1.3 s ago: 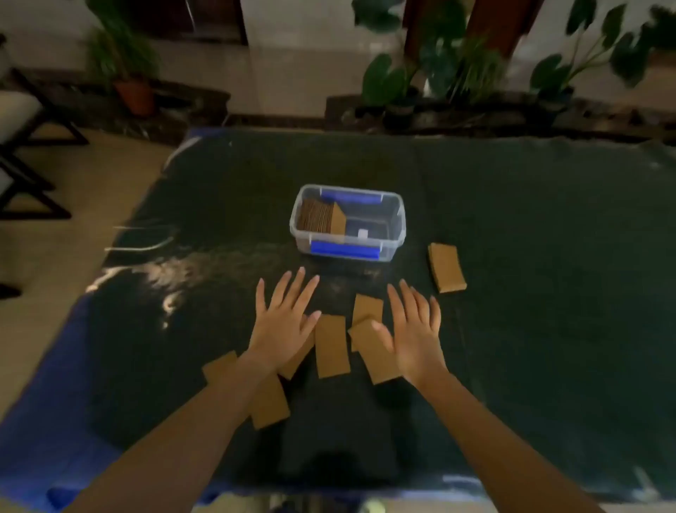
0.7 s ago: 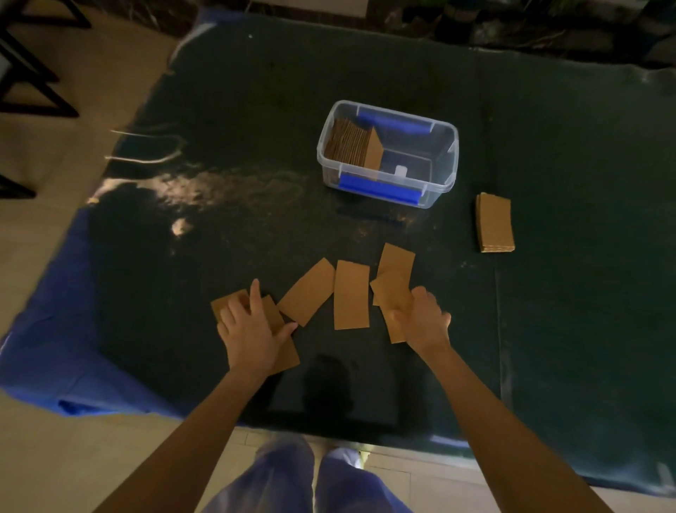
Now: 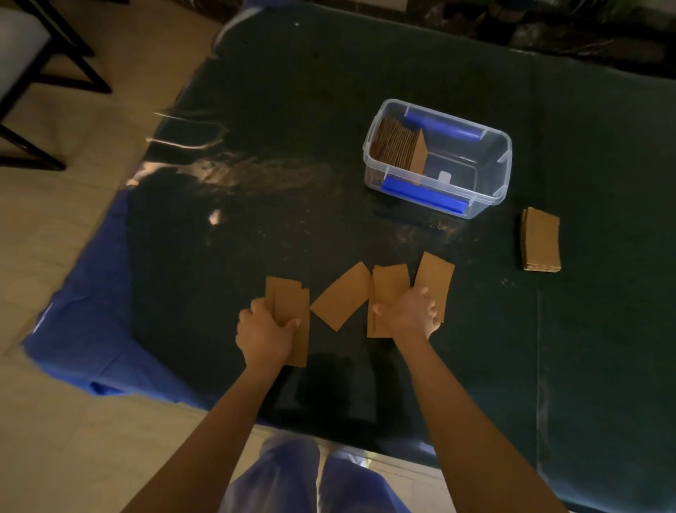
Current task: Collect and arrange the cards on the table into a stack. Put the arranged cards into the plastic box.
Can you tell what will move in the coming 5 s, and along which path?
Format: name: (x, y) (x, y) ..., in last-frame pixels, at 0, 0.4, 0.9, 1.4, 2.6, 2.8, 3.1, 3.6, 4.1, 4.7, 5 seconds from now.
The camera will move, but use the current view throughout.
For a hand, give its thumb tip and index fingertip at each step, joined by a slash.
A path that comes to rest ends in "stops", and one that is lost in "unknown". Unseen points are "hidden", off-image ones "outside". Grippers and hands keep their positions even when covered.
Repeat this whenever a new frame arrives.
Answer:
stack of brown cardboard cards: (541, 240) (541, 240) (541, 240) (541, 240) (538, 242) (485, 244) (433, 258) (415, 258) (418, 260) (498, 155) (478, 147)
brown cardboard card: (290, 324) (349, 283) (359, 275) hidden hidden hidden hidden hidden hidden hidden hidden
brown cardboard card: (341, 296) (364, 286) hidden hidden hidden hidden hidden hidden hidden hidden hidden
brown cardboard card: (391, 297) (439, 285) (432, 281) (509, 252) hidden hidden hidden hidden hidden hidden hidden
left hand: (295, 317)/(260, 300) (346, 280)/(333, 270) (357, 282)/(342, 256) (494, 225)/(503, 228) (546, 237)/(533, 224) (479, 248)/(484, 215) (438, 271)/(447, 219) (406, 281)/(400, 228) (398, 273)/(392, 243) (477, 177)/(476, 143) (480, 166)/(471, 143)
right hand: (378, 305)/(417, 293) (437, 281)/(460, 286) (433, 280)/(461, 281) (518, 245)/(533, 244) (537, 246)/(542, 239) (500, 257)/(531, 227) (443, 268)/(453, 234) (430, 270)/(440, 232) (442, 267)/(441, 238) (528, 157)/(528, 134) (490, 142)/(486, 133)

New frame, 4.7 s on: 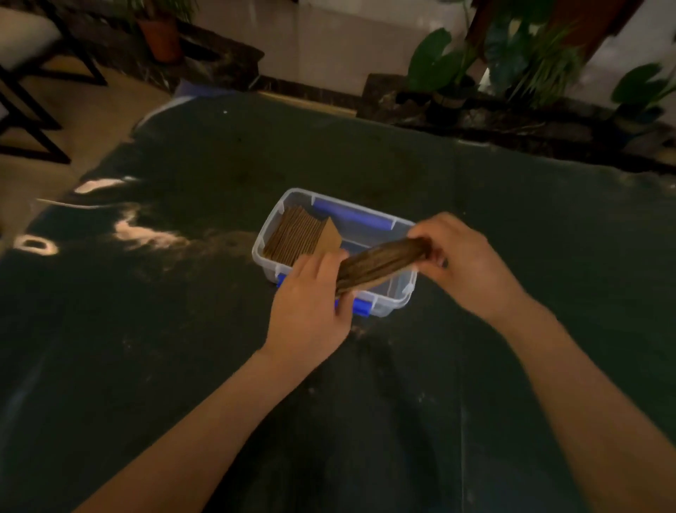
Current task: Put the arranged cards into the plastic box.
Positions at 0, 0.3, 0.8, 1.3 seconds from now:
stack of brown cardboard cards: (378, 265) (381, 243) (390, 275) (388, 273)
left hand: (353, 292)/(346, 255) (380, 266)/(369, 241) (400, 276)/(387, 284) (403, 289)/(391, 277)
right hand: (412, 268)/(407, 244) (392, 239)/(388, 229) (391, 252)/(385, 244) (387, 253)/(380, 244)

